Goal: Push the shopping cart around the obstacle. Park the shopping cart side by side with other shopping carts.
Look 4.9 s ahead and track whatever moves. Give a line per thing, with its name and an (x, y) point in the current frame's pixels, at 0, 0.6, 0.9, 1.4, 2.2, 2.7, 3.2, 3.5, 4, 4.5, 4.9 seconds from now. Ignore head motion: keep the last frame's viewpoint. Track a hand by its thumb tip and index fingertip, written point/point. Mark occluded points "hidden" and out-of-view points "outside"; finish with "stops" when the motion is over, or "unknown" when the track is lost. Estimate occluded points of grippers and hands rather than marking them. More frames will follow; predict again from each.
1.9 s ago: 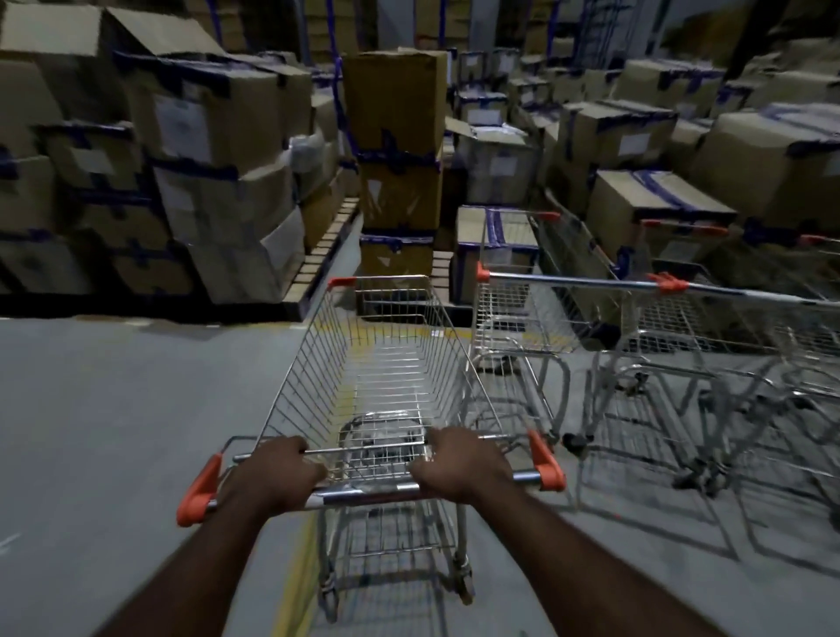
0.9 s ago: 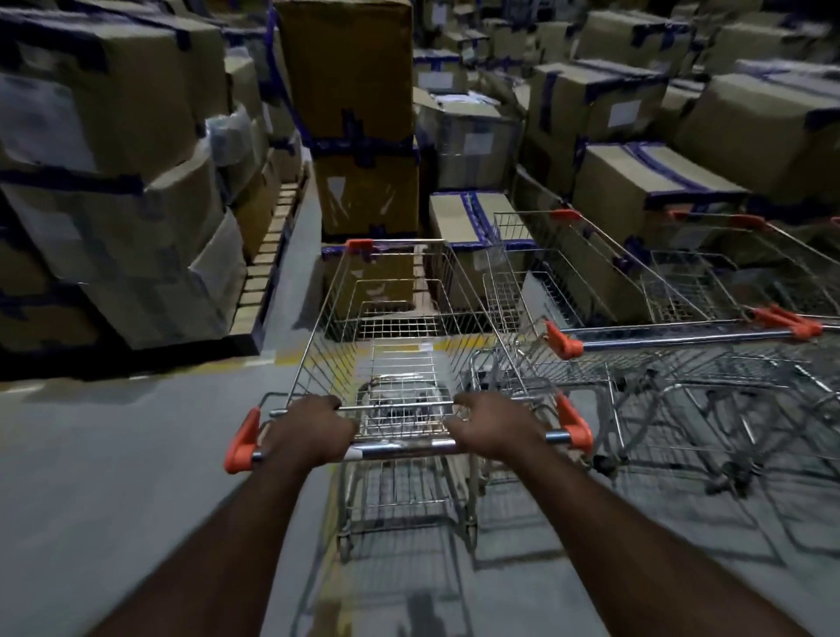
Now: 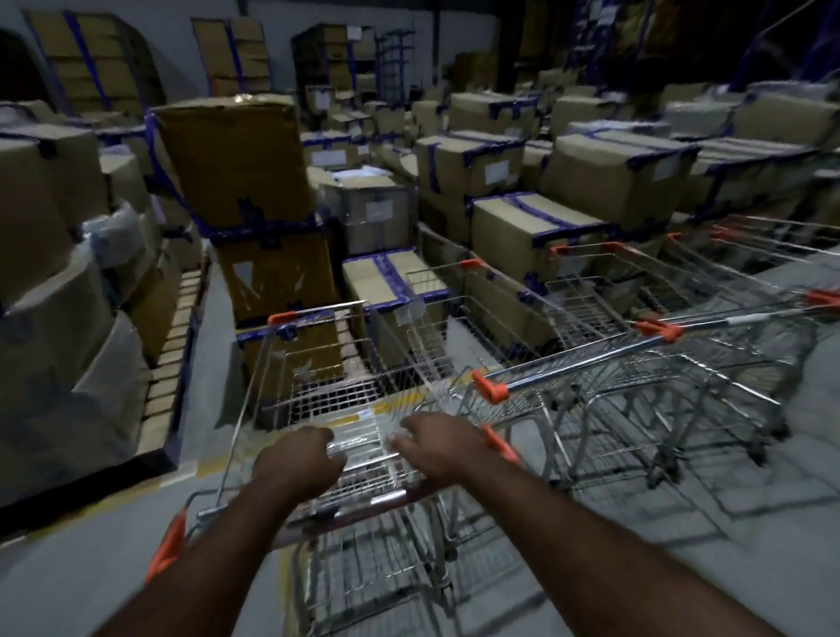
metal shopping cart with orange corners: (794, 256) (794, 256) (794, 256) (794, 256) (794, 256) (794, 256) (794, 256) (808, 266) (833, 268) outside outside
left hand: (348, 452)/(333, 435) (808, 307)/(757, 291) outside outside outside outside outside outside outside outside outside
right hand: (389, 432)/(405, 424) (805, 299)/(798, 288) outside outside outside outside outside outside outside outside outside

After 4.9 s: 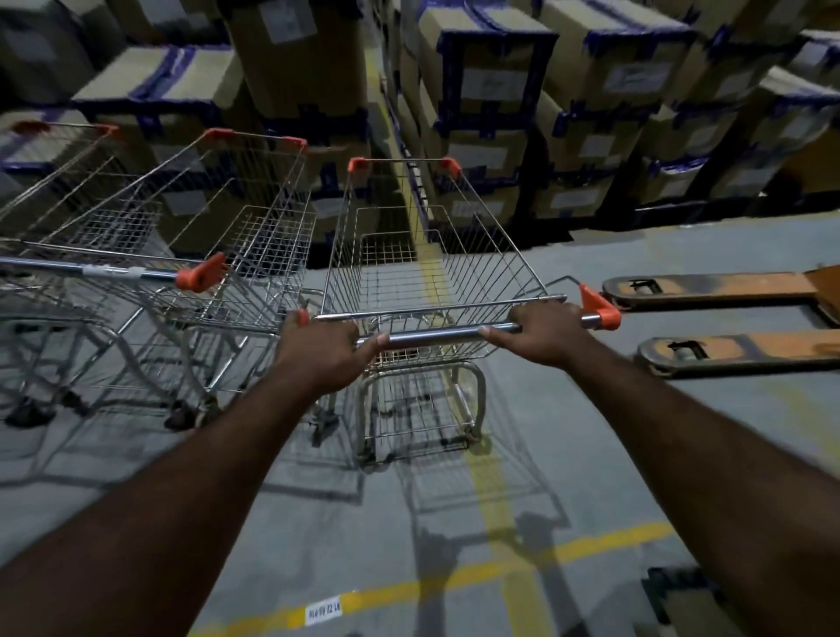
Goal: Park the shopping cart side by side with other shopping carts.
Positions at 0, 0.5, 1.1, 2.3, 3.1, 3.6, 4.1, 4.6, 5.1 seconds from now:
metal shopping cart with orange corners: (413, 269) (410, 299) (421, 327) (434, 388) (435, 392) (438, 393) (441, 391) (458, 367) (458, 367)
left hand: (387, 333)/(354, 346) (459, 382)/(407, 418) (496, 467)/(423, 506) outside outside outside outside outside (114, 546)/(90, 553)
right hand: (478, 327)/(512, 337) (483, 386)/(528, 405) (499, 480)/(556, 473) outside outside outside outside outside/(561, 632) (208, 520)/(285, 491)

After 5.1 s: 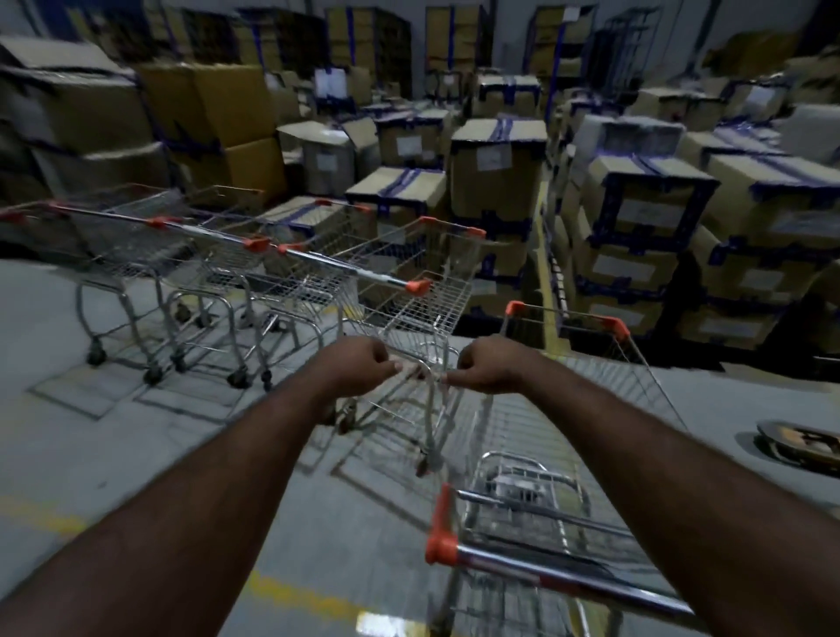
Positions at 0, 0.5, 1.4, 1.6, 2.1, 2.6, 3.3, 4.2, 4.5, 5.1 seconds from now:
metal shopping cart with orange corners: (400, 278) (400, 278) (416, 278) (417, 277) (403, 295) (387, 316) (370, 348) (359, 371) (356, 376) (348, 386)
left hand: (402, 363)/(383, 371) (297, 280)/(288, 287) (352, 252)/(343, 273) (358, 255)/(351, 277) (335, 287)/(326, 304) (306, 320)/(285, 335) (271, 382)/(244, 402) (227, 419)/(231, 433) (219, 431)/(221, 443) (201, 458)/(178, 474)
right hand: (437, 375)/(470, 385) (332, 280)/(356, 292) (360, 257)/(381, 284) (367, 262)/(392, 289) (354, 291)/(389, 322) (339, 328)/(375, 360) (306, 393)/(355, 427) (270, 433)/(330, 474) (263, 446)/(323, 486) (244, 471)/(310, 515)

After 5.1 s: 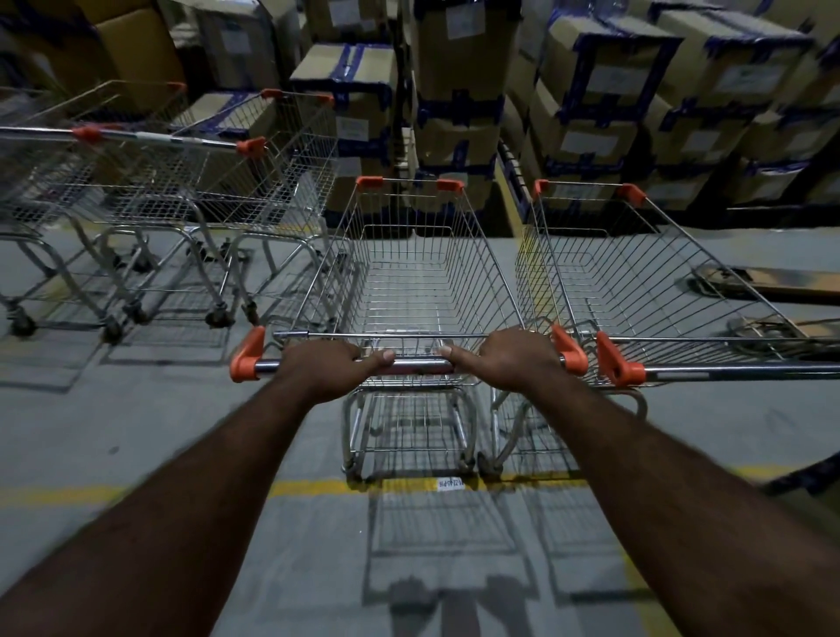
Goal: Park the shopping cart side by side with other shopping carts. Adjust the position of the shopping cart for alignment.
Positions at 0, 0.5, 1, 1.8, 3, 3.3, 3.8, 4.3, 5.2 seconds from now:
metal shopping cart with orange corners: (409, 286) (409, 291) (409, 291) (412, 289) (411, 288) (412, 287) (411, 288) (411, 289) (433, 271)
left hand: (394, 353)/(353, 378) (396, 367)/(352, 392) (394, 367)/(355, 393) (388, 364)/(358, 378) (385, 372)/(363, 357) (387, 372)/(363, 356) (387, 369)/(364, 354) (374, 366)/(359, 366) (224, 253)/(216, 259)
right hand: (441, 355)/(496, 381) (443, 365)/(498, 392) (442, 369)/(497, 395) (438, 369)/(493, 394) (434, 370)/(491, 398) (438, 368)/(493, 395) (437, 365)/(492, 391) (435, 357)/(482, 384) (226, 244)/(269, 255)

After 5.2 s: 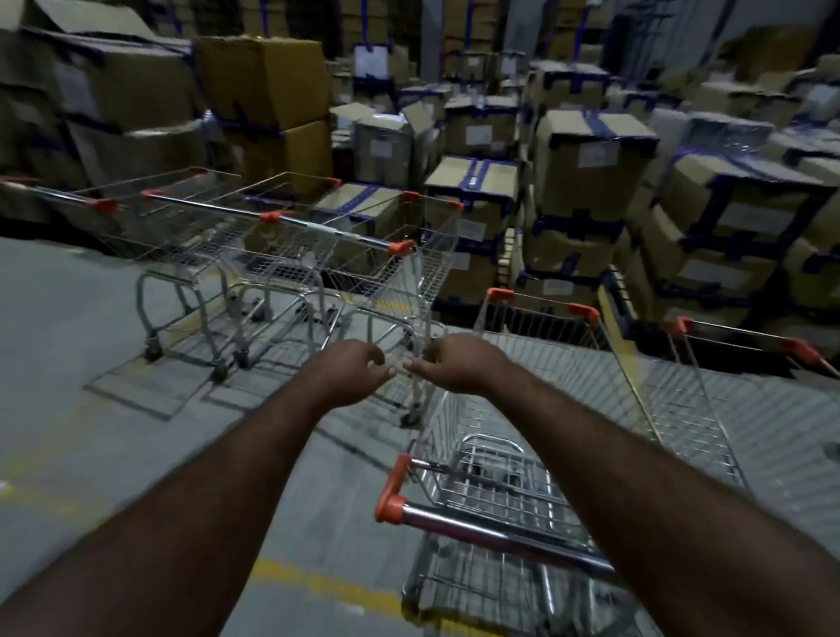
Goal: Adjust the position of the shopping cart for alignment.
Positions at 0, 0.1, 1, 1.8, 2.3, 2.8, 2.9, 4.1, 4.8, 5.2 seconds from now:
metal shopping cart with white handle label: (400, 250) (400, 250) (400, 250) (394, 237) (387, 251) (365, 270) (362, 273) (335, 331) (317, 353) (316, 361)
left hand: (397, 370)/(382, 369) (376, 351)/(361, 355) (303, 221)/(301, 220) (344, 230)/(331, 238) (326, 251)/(315, 254) (291, 278)/(278, 283) (290, 284)/(276, 286) (212, 373)/(208, 376) (163, 414)/(155, 413) (170, 426)/(151, 422)
right hand: (400, 361)/(429, 373) (381, 343)/(411, 356) (315, 219)/(333, 229) (357, 228)/(383, 250) (352, 249)/(380, 272) (324, 273)/(358, 306) (324, 275)/(359, 310) (268, 375)/(321, 414) (225, 425)/(287, 464) (208, 437)/(289, 472)

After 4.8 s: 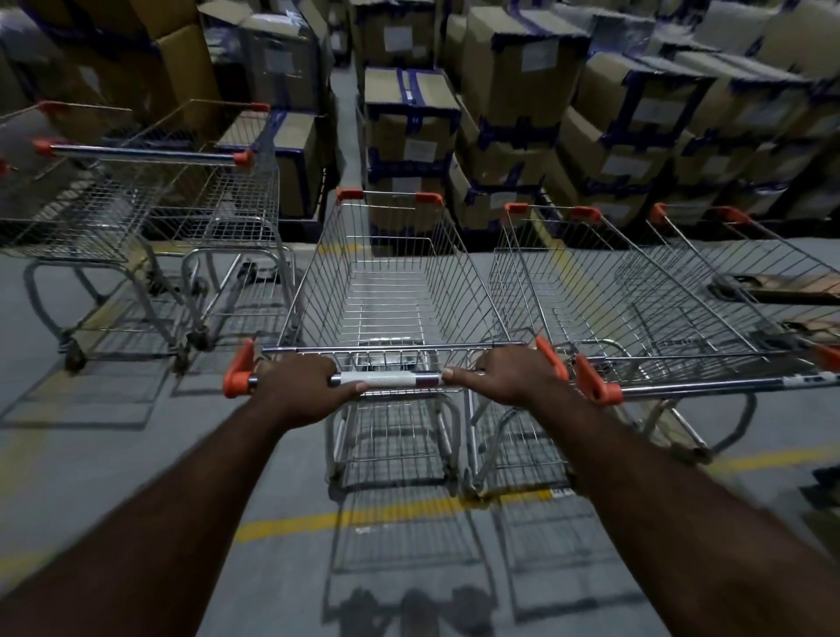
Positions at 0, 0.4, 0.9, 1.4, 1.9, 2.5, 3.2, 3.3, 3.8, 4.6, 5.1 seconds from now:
metal shopping cart with white handle label: (391, 299) (390, 312) (390, 324) (390, 330) (386, 329) (381, 327) (382, 325) (383, 324) (390, 320) (368, 323) (356, 305)
left hand: (368, 384)/(323, 391) (366, 395)/(327, 401) (368, 410)/(326, 417) (365, 418)/(328, 422) (290, 427)/(279, 409) (288, 424)/(281, 409) (328, 423)/(324, 407) (362, 420)/(356, 403) (422, 418)/(416, 402) (329, 412)/(309, 420) (214, 292)/(205, 287)
right hand: (444, 373)/(487, 394) (447, 387)/(484, 402) (450, 400)/(484, 412) (451, 410)/(488, 419) (512, 416)/(514, 389) (516, 415)/(520, 390) (535, 415)/(532, 374) (534, 413)/(533, 379) (537, 412)/(540, 384) (339, 426)/(380, 409) (238, 307)/(277, 312)

